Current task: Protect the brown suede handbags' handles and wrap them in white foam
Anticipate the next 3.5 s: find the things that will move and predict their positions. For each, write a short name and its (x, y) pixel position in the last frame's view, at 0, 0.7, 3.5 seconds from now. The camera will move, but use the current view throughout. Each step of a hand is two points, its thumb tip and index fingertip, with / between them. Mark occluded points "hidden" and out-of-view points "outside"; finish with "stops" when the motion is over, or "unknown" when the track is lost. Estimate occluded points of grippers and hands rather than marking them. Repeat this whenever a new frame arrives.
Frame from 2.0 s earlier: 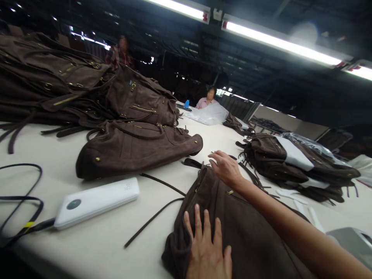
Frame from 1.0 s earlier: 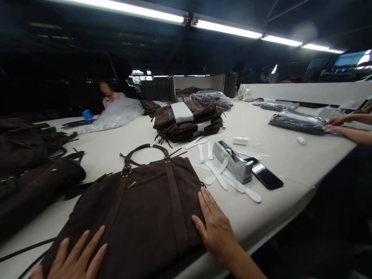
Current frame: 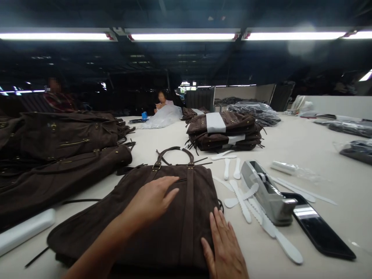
left hand: (176, 188)/(179, 179) (186, 195)/(193, 187) (187, 247)/(201, 228)
right hand: (205, 239)/(212, 215) (212, 237)/(214, 212) outside

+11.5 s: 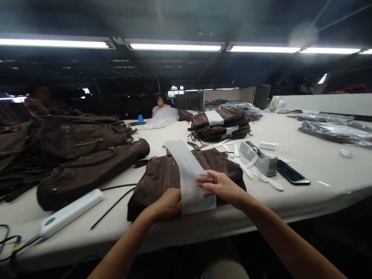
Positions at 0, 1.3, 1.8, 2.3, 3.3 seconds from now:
right hand: (201, 186)/(199, 176) (192, 168)/(193, 173) (198, 164)/(196, 171) (195, 166)/(197, 173) (183, 143)/(185, 144)

